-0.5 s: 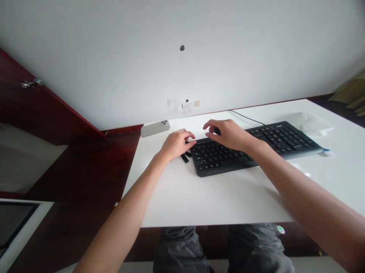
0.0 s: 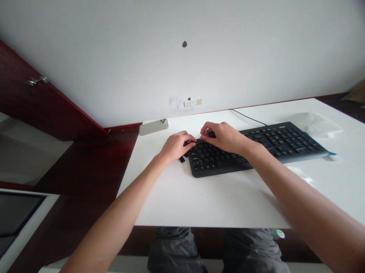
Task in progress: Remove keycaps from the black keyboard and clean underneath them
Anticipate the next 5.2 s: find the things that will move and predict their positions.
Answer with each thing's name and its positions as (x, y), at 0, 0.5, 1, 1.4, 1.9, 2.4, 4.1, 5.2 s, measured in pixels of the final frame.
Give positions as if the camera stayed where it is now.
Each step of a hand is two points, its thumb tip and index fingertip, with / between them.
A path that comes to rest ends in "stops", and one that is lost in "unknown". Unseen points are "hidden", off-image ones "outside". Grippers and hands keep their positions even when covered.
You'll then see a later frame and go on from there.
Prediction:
black-handled wire keycap puller: (210, 134) (206, 137) (206, 138) (204, 139) (203, 138) (203, 137) (191, 144) (212, 132)
right hand: (204, 137)/(201, 135) (202, 141)/(201, 141) (202, 140)/(201, 138) (203, 140)/(204, 141) (202, 138)/(203, 143) (199, 137)/(203, 145) (191, 142)/(193, 146) (209, 134)/(211, 138)

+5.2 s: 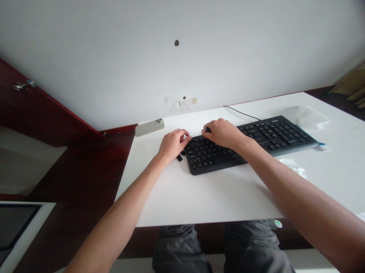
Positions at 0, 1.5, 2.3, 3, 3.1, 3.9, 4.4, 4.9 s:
black-handled wire keycap puller: (208, 130) (206, 134) (201, 135) (207, 125) (211, 123) (208, 133) (212, 132) (208, 132)
left hand: (190, 137)/(189, 138) (195, 141)/(197, 140) (202, 140)/(199, 137) (201, 135)/(197, 138) (199, 134)/(195, 138) (198, 138)/(196, 136) (203, 139)/(202, 138) (198, 140)/(202, 138)
right hand: (205, 131)/(207, 135) (203, 136)/(203, 139) (201, 136)/(204, 138) (205, 126)/(207, 132) (209, 125)/(210, 130) (206, 135)/(208, 137) (208, 137)/(212, 143) (204, 134)/(208, 139)

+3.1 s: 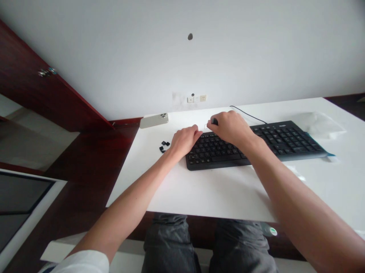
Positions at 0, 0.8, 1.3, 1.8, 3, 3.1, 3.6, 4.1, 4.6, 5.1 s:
black-handled wire keycap puller: (214, 121) (211, 131) (215, 130) (210, 130) (219, 127) (218, 128) (219, 129) (216, 129) (209, 133) (216, 119)
left hand: (201, 131)/(196, 135) (200, 135)/(198, 133) (204, 136)/(204, 135) (200, 137)/(204, 136) (182, 127)/(183, 129) (182, 129)/(183, 131) (206, 135)/(206, 134) (208, 136)/(208, 134) (209, 134)/(207, 133) (205, 134)/(205, 136)
right hand: (211, 123)/(213, 129) (208, 132)/(210, 135) (210, 135)/(213, 142) (206, 132)/(210, 138) (216, 129)/(216, 133) (215, 130)/(215, 133) (213, 132)/(215, 136) (210, 131)/(214, 137) (209, 132)/(213, 135) (213, 119)/(214, 126)

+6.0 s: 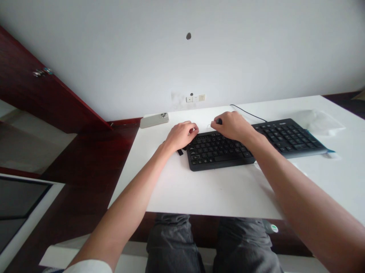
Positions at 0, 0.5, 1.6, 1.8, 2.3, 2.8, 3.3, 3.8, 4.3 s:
black-handled wire keycap puller: (219, 122) (214, 130) (229, 114) (221, 120) (207, 129) (200, 135) stops
left hand: (196, 130)/(197, 133) (200, 139)/(197, 136) (205, 166)/(215, 129) (201, 145)/(208, 128) (188, 139)/(192, 138) (187, 140)/(190, 139) (187, 140)/(189, 140) (185, 141)/(193, 139) (195, 140)/(194, 138)
right hand: (214, 123)/(215, 129) (210, 132)/(212, 137) (224, 116)/(224, 123) (216, 123)/(217, 129) (203, 129)/(205, 134) (199, 134)/(202, 138) stops

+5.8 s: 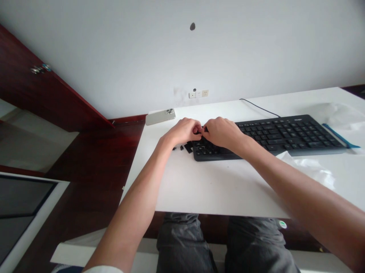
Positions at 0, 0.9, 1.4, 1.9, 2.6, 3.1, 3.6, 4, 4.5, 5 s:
black-handled wire keycap puller: (205, 129) (208, 124) (208, 125) (209, 124) (215, 122) (211, 126) (210, 128) (208, 129) (210, 126) (209, 124)
left hand: (197, 137)/(199, 137) (200, 137)/(201, 135) (207, 133)/(204, 133) (204, 127)/(202, 131) (201, 127)/(201, 133) (197, 136)/(200, 135) stops
right hand: (206, 129)/(210, 133) (205, 130)/(211, 138) (208, 127)/(209, 132) (208, 122)/(210, 128) (211, 123)/(213, 128) (209, 127)/(211, 132) (209, 128)/(211, 132) (206, 129)/(210, 133) (207, 130)/(209, 138) (204, 130)/(210, 138)

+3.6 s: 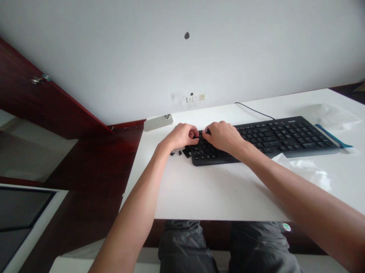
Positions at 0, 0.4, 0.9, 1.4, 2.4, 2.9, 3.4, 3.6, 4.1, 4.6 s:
black-handled wire keycap puller: (208, 132) (205, 133) (207, 131) (206, 128) (200, 130) (208, 115) (214, 121) (214, 121) (224, 116) (205, 107)
left hand: (195, 141)/(197, 140) (195, 141)/(197, 140) (195, 141)/(197, 140) (195, 141)/(198, 137) (202, 133)/(201, 135) (200, 124)/(194, 134) (198, 125)/(194, 132) (204, 134)/(208, 130) (199, 118)/(203, 116) (199, 119)/(202, 106)
right hand: (206, 132)/(209, 136) (204, 133)/(207, 137) (204, 134)/(207, 142) (201, 135)/(208, 142) (201, 132)/(205, 136) (205, 122)/(209, 128) (213, 132)/(215, 132) (213, 131)/(215, 133) (206, 116)/(212, 121) (198, 95)/(192, 98)

